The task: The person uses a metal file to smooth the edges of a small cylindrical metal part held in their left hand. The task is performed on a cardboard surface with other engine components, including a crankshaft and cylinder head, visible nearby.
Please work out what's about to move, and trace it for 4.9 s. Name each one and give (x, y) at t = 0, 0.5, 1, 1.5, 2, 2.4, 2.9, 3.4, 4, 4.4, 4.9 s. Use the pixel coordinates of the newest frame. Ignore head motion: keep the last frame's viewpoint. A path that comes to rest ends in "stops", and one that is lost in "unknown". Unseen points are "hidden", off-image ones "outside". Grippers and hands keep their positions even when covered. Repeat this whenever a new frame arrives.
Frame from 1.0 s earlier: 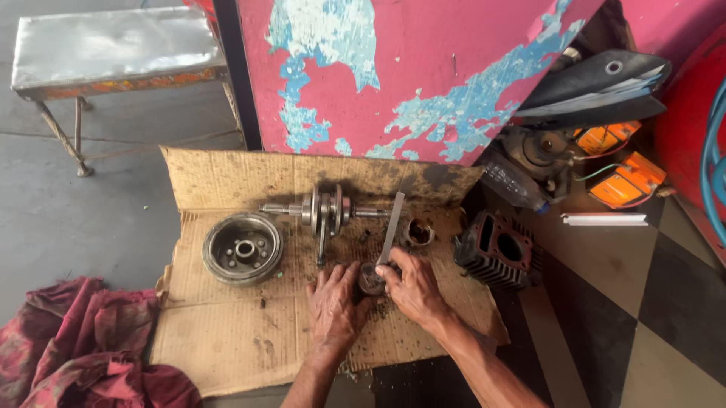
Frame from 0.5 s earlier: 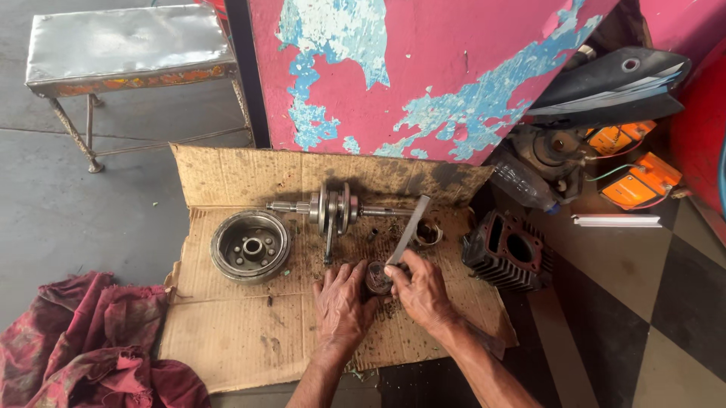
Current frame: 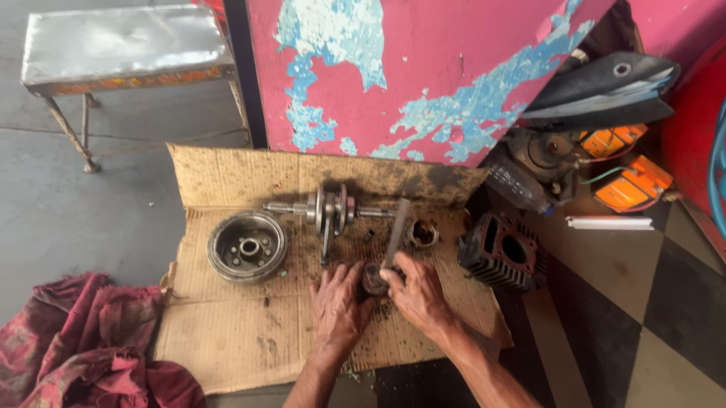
flat metal file: (396, 235) (397, 234) (425, 239) (418, 240) (412, 233) (420, 241) (416, 247) (420, 244) (417, 240) (392, 232) (398, 231)

